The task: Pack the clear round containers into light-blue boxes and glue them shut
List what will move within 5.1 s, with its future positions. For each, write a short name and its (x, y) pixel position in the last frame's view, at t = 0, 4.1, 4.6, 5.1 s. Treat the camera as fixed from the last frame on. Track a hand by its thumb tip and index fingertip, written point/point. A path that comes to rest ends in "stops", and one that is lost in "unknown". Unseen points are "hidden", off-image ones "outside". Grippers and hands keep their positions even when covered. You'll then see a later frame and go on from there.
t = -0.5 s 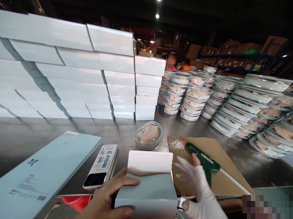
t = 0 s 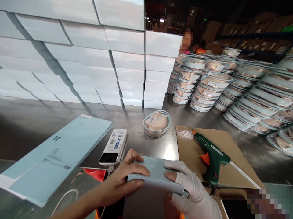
green hot glue gun: (212, 155) hidden (224, 157) (207, 146)
light-blue box: (153, 186) (167, 149) (168, 151) (159, 153)
left hand: (141, 181)/(147, 176) (162, 152)/(166, 134) (154, 149)/(156, 132) (148, 156)/(155, 136)

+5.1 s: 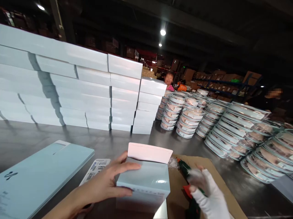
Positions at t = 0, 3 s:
green hot glue gun: (188, 176) (217, 197)
light-blue box: (144, 186) (159, 73)
right hand: (187, 192)/(190, 162) (168, 180)/(165, 179)

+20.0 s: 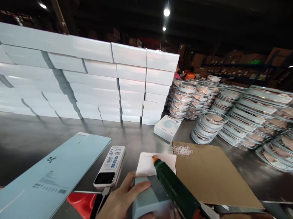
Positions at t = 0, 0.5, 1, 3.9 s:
green hot glue gun: hidden (220, 179) (204, 167) hidden
light-blue box: (151, 193) (149, 197) (149, 199) (152, 183)
clear round container: (214, 119) (214, 119) (214, 119) (180, 162)
left hand: (149, 212)/(152, 184) (131, 211)/(134, 183) (134, 211)/(135, 188) (138, 203)/(144, 151)

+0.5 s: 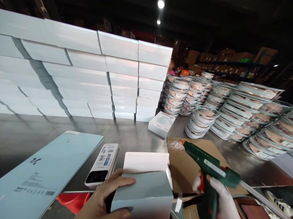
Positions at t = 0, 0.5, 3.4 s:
green hot glue gun: (211, 170) (196, 160) hidden
light-blue box: (143, 192) (143, 193) (145, 178)
clear round container: (207, 114) (207, 114) (173, 156)
left hand: (125, 207)/(128, 179) (128, 206)/(129, 184) (131, 198)/(138, 147)
right hand: (205, 173)/(196, 177) (170, 185)/(173, 155) (187, 135)/(182, 136)

